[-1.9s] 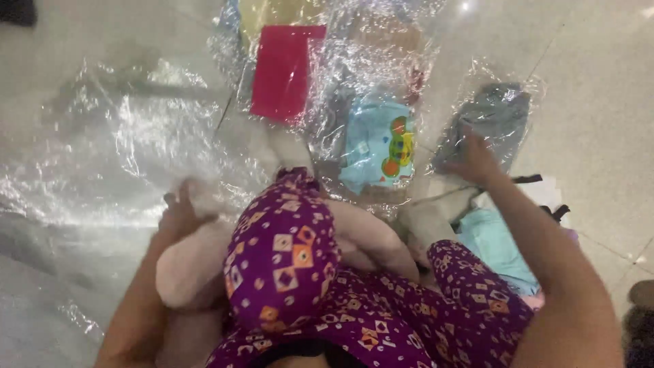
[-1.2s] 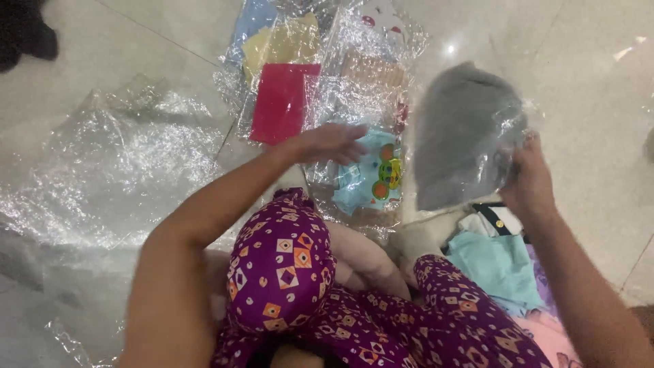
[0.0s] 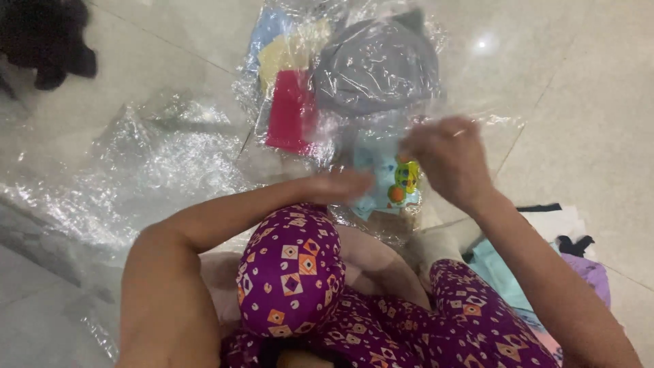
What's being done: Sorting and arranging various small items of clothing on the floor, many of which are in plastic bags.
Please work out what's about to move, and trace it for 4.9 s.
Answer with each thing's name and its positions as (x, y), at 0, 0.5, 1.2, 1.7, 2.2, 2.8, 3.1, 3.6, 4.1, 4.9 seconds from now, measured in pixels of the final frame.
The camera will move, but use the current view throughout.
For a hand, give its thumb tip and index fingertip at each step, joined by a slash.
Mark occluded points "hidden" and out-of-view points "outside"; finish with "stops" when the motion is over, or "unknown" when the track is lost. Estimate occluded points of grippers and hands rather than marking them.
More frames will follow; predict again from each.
gray folded garment: (376, 66) (376, 67) (416, 147) (426, 167) (460, 150) (500, 222) stops
clear plastic bag: (383, 92) (394, 106) (430, 177) (431, 190) (468, 176) (374, 113) (324, 101) (291, 109) (208, 173) hidden
left hand: (369, 174)/(375, 181) (400, 185)/(408, 153) (473, 221)/(478, 221) (410, 150)/(399, 139) (397, 112)/(395, 120) (319, 88)/(318, 88) (256, 131)/(253, 133) (363, 178)/(363, 168) (243, 239)/(224, 195) (337, 165)/(332, 152)
right hand: (415, 151)/(416, 155) (421, 192)/(422, 186) (447, 141)/(433, 142) (430, 199)/(434, 182) (481, 172)/(477, 160) (516, 229)/(547, 207) (398, 200)/(401, 196) (367, 148)/(369, 136) (325, 171)/(317, 151) (399, 169)/(410, 167)

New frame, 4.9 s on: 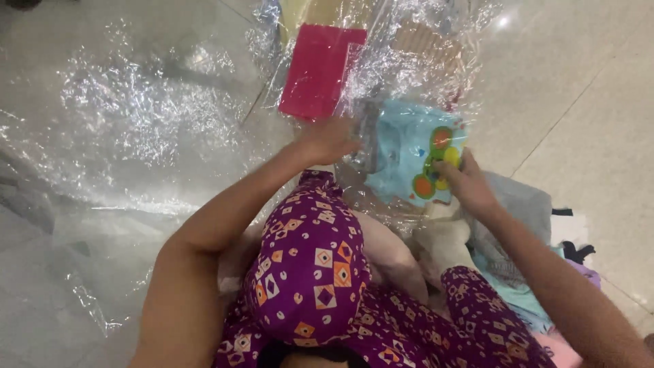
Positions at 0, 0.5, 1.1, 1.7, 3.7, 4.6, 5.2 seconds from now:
light blue cartoon mouse shirt: (417, 153) (437, 125) (376, 121) (387, 112) (531, 209) stops
pale green dotted garment: hidden hidden hidden hidden (378, 125) (392, 135) (367, 118)
clear plastic bag: (411, 153) (443, 129) (405, 130) (455, 123) hidden hidden hidden
clear plastic bag: hidden hidden hidden hidden (378, 125) (390, 135) (372, 118)
left hand: (365, 146)/(358, 130) (477, 126)/(443, 104) (382, 109)/(364, 101) (376, 98)/(380, 101) (178, 208)/(177, 219) (360, 115)/(352, 118) (367, 100)/(352, 93)
right hand: (434, 159)/(443, 157) (453, 148)/(465, 122) (458, 149)/(469, 153) (590, 173)/(584, 164) (525, 168)/(543, 144) (420, 147)/(426, 146) (363, 134)/(365, 118)

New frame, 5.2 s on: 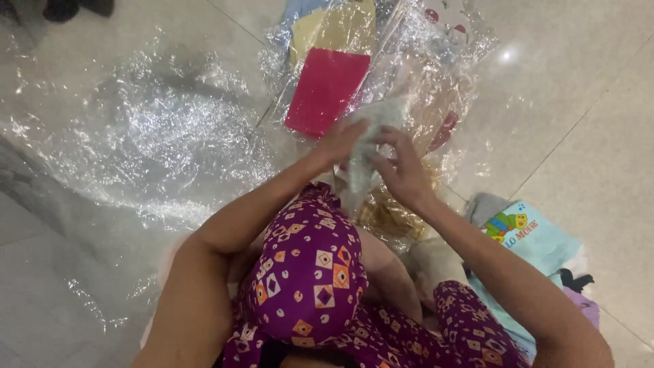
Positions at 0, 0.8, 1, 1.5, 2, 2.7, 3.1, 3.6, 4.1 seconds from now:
pale green dotted garment: (373, 138) (330, 121) (328, 123) (334, 122) (339, 115) (355, 102) (445, 128) (576, 270) (521, 257)
clear plastic bag: (378, 138) (368, 123) (371, 124) (372, 123) (375, 125) (362, 122) (454, 145) (344, 89) (300, 98)
left hand: (374, 121)/(360, 114) (309, 97)/(311, 92) (303, 104)/(302, 100) (307, 101)/(307, 94) (326, 99)/(318, 86) (328, 74)/(326, 67) (402, 80)/(406, 92) (289, 66)/(310, 80) (270, 125)/(278, 113)
right hand: (369, 153)/(372, 138) (429, 144)/(438, 148) (445, 143)/(460, 150) (396, 149)/(386, 130) (410, 158)/(401, 128) (392, 115)/(406, 89) (437, 152)/(429, 131) (571, 271)/(605, 282) (426, 182)/(425, 172)

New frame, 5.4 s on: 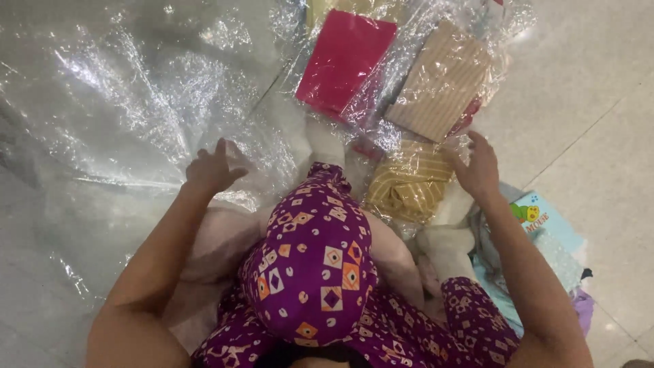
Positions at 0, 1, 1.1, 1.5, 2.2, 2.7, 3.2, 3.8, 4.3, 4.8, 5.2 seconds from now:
beige striped shirt with dark collar: (439, 82) (405, 53) (369, 78) (352, 82) (354, 87) (360, 92) (377, 99) (541, 235) (513, 232) stops
clear plastic bag: (439, 84) (408, 62) (391, 87) (394, 90) (399, 93) (403, 100) (410, 125) (392, 100) (401, 79) (181, 120) (170, 109)
left hand: (248, 169)/(222, 140) (360, 65)/(357, 59) (341, 81)/(345, 77) (326, 84)/(327, 84) (327, 84)/(326, 94) (321, 89)/(326, 86) (361, 83)/(363, 87) (337, 66)/(354, 75) (346, 110)/(342, 82) (288, 184)/(285, 189) (262, 140)/(254, 105)
right hand: (448, 153)/(470, 132) (378, 121)/(389, 87) (414, 98)/(427, 75) (450, 119)/(473, 122) (502, 125)/(500, 133) (416, 138)/(408, 98) (391, 111)/(391, 120) (547, 239)/(550, 238) (383, 173)/(396, 176) (285, 128)/(280, 121) (297, 143)/(291, 120)

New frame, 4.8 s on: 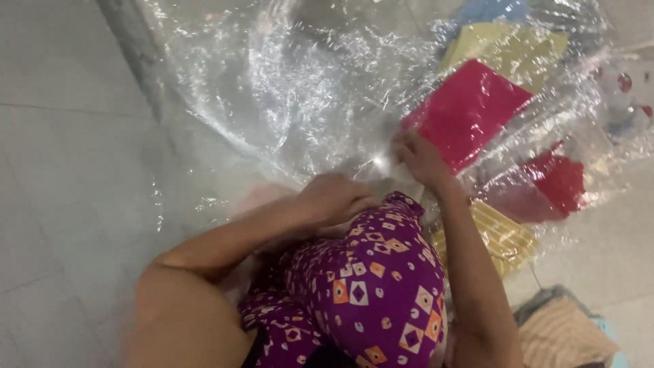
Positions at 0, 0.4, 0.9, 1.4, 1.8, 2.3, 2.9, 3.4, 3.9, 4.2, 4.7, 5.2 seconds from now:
mustard yellow striped garment: (493, 240) (493, 240) (493, 240) (491, 248) (531, 248) (507, 191) (490, 191) (469, 157) (470, 163) (481, 158) (482, 174) (569, 269)
clear plastic bag: (317, 112) (298, 94) (310, 96) hidden hidden hidden hidden hidden hidden hidden hidden hidden
clear plastic bag: (493, 240) (493, 240) (493, 240) (490, 251) (535, 249) (509, 196) (500, 195) (517, 185) (510, 186) (549, 191) (522, 213) (567, 244)
left hand: (380, 205)/(370, 206) (355, 149)/(365, 117) (380, 148)/(386, 112) (464, 234)/(459, 224) (522, 278)/(515, 225) (503, 197)/(500, 173) (469, 192)/(478, 174) (463, 121)/(468, 117) (457, 155)/(456, 108) (462, 148)/(479, 91) (468, 159)/(485, 116) (520, 144)/(521, 144)
right hand: (393, 152)/(389, 143) (394, 168)/(397, 146) (515, 262)/(564, 255) (539, 253)/(543, 259) (552, 233)/(567, 247) (506, 184)/(499, 186) (530, 146)/(542, 153) outside (562, 214)/(574, 222) outside (527, 195)/(519, 187) (595, 276)/(588, 265)

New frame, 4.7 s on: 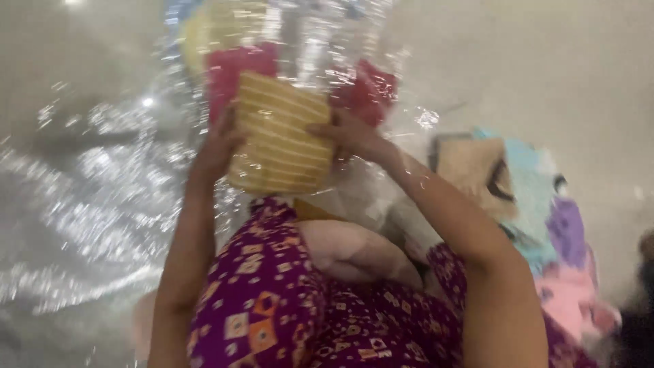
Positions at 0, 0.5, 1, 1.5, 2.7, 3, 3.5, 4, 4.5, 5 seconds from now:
mustard yellow striped garment: (283, 135) (393, 139) (470, 165) (444, 166) stops
red strappy garment in clear bag: (363, 94) (363, 94) (363, 94) (363, 94) (363, 94) (336, 114) (328, 106) (260, 107) (253, 115) (251, 115)
clear plastic bag: (322, 138) (363, 130) (286, 102) (265, 91) (111, 206) (98, 199) hidden hidden hidden hidden
left hand: (252, 139)/(236, 98) (271, 97)/(284, 91) (209, 104)/(225, 94) (207, 133)/(221, 131) (212, 189)/(178, 167) (198, 186)/(164, 166) (315, 131)/(305, 104) (241, 103)/(253, 106) (220, 111)/(212, 107) (216, 113)/(210, 104)
right hand: (305, 127)/(313, 119) (400, 133)/(399, 126) (489, 151)/(483, 138) (352, 162)/(356, 144) (245, 162)/(237, 149) (339, 105)/(349, 80) (352, 92)/(366, 93) (307, 89)/(309, 71) (338, 87)/(359, 77) (344, 80)/(354, 80)

